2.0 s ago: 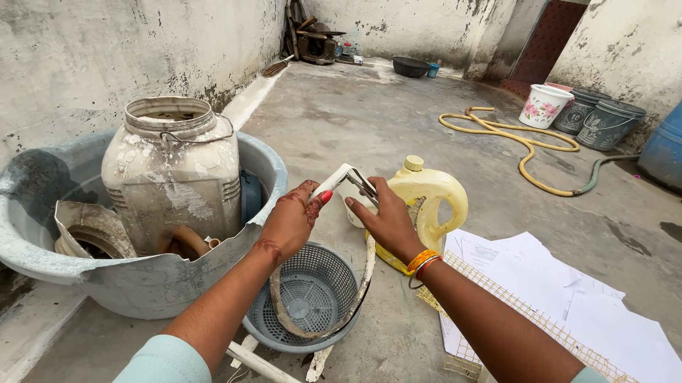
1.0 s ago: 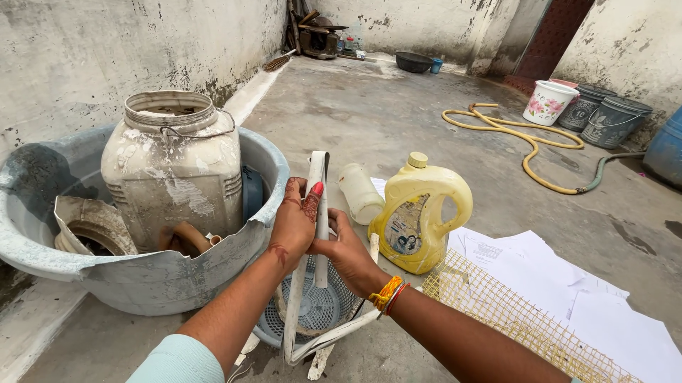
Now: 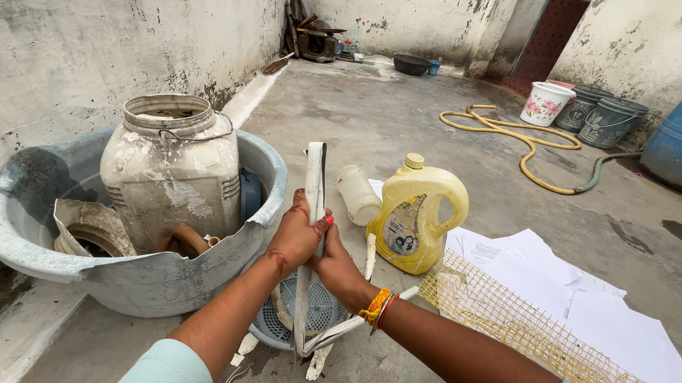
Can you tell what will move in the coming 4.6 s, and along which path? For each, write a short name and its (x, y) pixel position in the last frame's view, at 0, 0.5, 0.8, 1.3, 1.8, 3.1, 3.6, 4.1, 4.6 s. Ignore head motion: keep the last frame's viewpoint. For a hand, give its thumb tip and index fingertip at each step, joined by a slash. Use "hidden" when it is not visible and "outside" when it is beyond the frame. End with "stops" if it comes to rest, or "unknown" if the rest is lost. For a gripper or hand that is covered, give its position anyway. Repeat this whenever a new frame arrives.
bent white plastic pipe: (310, 243) (305, 243) (308, 244) (289, 249) (273, 235) (284, 230) (300, 209) (270, 214) (244, 185)
left hand: (328, 218)/(312, 193) (325, 207)/(313, 193) (321, 208)/(308, 185) (309, 210)/(289, 190) (283, 188)/(266, 173) (300, 201)/(279, 173) (307, 218)/(285, 182) (276, 221)/(257, 186) (242, 200)/(234, 159)
right hand: (302, 255)/(315, 216) (295, 259)/(302, 231) (297, 260)/(306, 240) (297, 280)/(300, 258) (323, 312)/(325, 296) (334, 226)/(342, 191) (318, 207)/(328, 184) (293, 207)/(298, 188) (217, 176)/(276, 139)

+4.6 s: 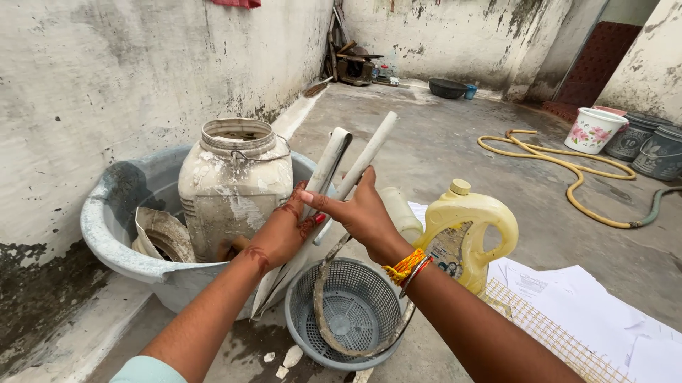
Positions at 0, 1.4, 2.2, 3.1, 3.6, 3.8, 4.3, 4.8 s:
bent white plastic pipe: (318, 207) (301, 166) (318, 139) (319, 173) (321, 201) (318, 203) (311, 214) (312, 209)
left hand: (311, 220)/(305, 182) (282, 190)/(283, 162) (275, 209)/(280, 188) (274, 218)/(278, 197) (287, 227)/(290, 206) (290, 227)/(292, 203) (285, 235)/(283, 211) (293, 231)/(287, 209)
right hand: (307, 200)/(349, 167) (284, 163)/(327, 117) (307, 136)/(347, 81) (308, 169)/(338, 143) (314, 207)/(330, 183) (309, 213)/(327, 189) (299, 226)/(321, 199) (308, 220)/(336, 179)

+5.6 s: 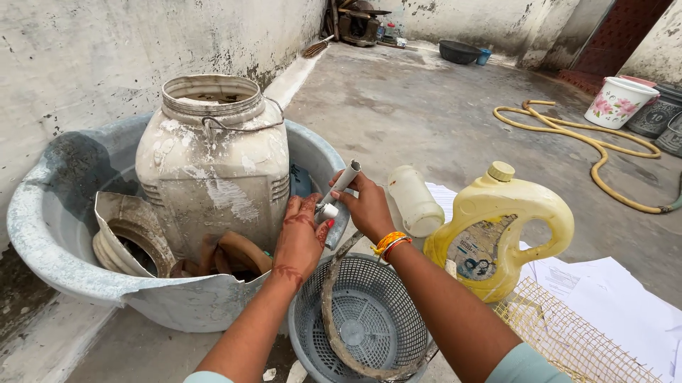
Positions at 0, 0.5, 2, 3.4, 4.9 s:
bent white plastic pipe: (331, 200) (333, 189) (334, 169) (328, 179) (328, 179)
left hand: (324, 224)/(319, 198) (332, 208)/(331, 199) (313, 225)/(314, 191) (305, 226)/(302, 193) (447, 275)/(431, 250)
right hand: (335, 194)/(336, 180) (339, 166)/(348, 159) (339, 195)/(352, 184) (354, 195)/(349, 187) (491, 256)/(488, 232)

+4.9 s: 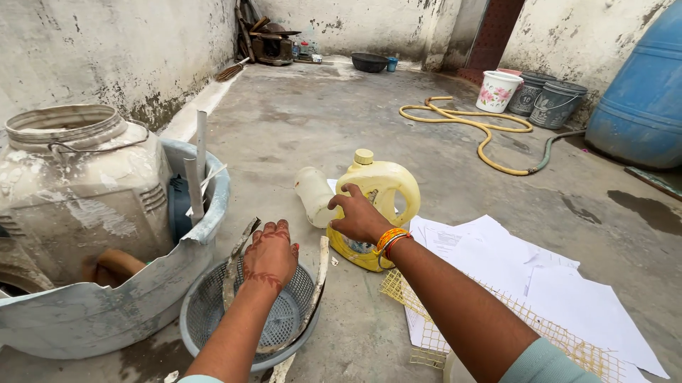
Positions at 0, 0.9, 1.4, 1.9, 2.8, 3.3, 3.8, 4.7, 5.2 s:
yellow plastic jug: (372, 213) (371, 212) (377, 210) (378, 214) (388, 232) (393, 236) (395, 234) (377, 230) (375, 232)
pale yellow screw cap: (363, 156) (363, 156) (363, 156) (363, 156) (363, 156) (427, 195) (423, 193) (418, 210) (412, 209)
left hand: (295, 248)/(283, 230) (360, 267)/(349, 243) (383, 242)/(373, 217) (377, 236)/(366, 212) (388, 237)/(375, 218) (410, 259)/(385, 229) (407, 246)/(379, 213) (402, 262)/(379, 238) (393, 259)/(377, 240)
right hand: (332, 227)/(331, 208) (418, 216)/(413, 203) (418, 207)/(435, 185) (402, 214)/(422, 193) (430, 168)/(434, 171) (421, 187)/(443, 204) (429, 204)/(421, 182) (415, 198)/(437, 194) (429, 223)/(409, 200)

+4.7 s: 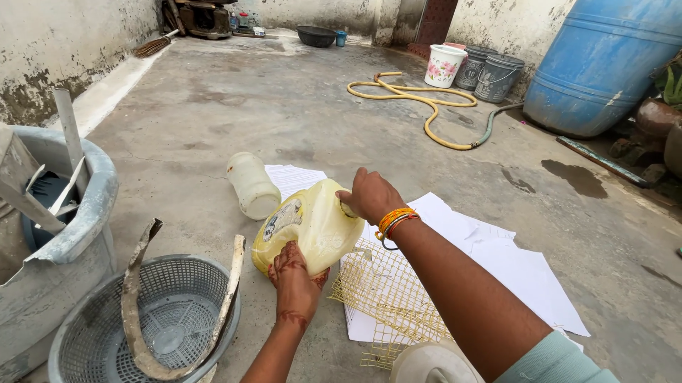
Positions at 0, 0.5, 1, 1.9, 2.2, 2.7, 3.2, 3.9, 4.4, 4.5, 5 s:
yellow plastic jug: (307, 229) (303, 232) (306, 233) (297, 243) (289, 256) (291, 266) (289, 277) (287, 274) (296, 257) (299, 250) (300, 247)
pale yellow screw cap: (350, 204) (341, 204) (350, 208) (356, 200) (348, 215) (334, 230) (333, 236) (324, 239) (324, 222) (326, 216) (336, 194)
left hand: (326, 268)/(299, 241) (312, 267)/(294, 244) (319, 273)/(292, 240) (292, 290)/(278, 262) (275, 313)/(261, 288) (271, 325)/(261, 302) (264, 337)/(255, 311) (264, 336)/(254, 309) (271, 299)/(267, 276) (274, 288)/(272, 265) (286, 266)/(278, 231)
right hand: (336, 193)/(363, 187) (351, 222)/(326, 196) (342, 199)/(360, 207) (361, 214)/(347, 196) (354, 230)/(337, 214) (344, 246)/(320, 235) (347, 252)/(321, 243) (333, 258)/(310, 245) (332, 243)/(301, 229) (334, 236)/(305, 222) (339, 214)/(320, 196)

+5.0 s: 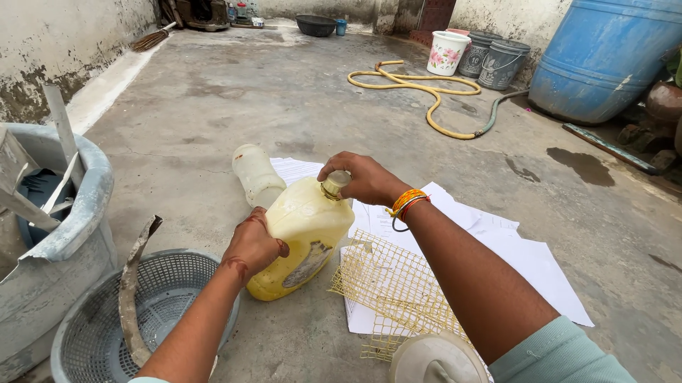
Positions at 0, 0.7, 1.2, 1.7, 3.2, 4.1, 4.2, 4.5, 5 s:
yellow plastic jug: (302, 234) (298, 233) (298, 232) (296, 231) (296, 233) (297, 231) (297, 231) (291, 217) (250, 182)
left hand: (287, 253)/(279, 218) (277, 247)/(272, 212) (278, 248)/(273, 219) (277, 249)/(272, 213) (273, 242)/(269, 213) (271, 249)/(272, 218) (275, 247)/(272, 219) (265, 221)/(260, 195) (172, 151)/(175, 135)
right hand: (340, 200)/(321, 183) (337, 191)/(314, 180) (313, 191)/(339, 184) (322, 193)/(312, 172) (310, 191)/(338, 180) (312, 165)/(348, 176) (325, 153)/(351, 167) (332, 149)/(345, 161) (294, 160)/(295, 131)

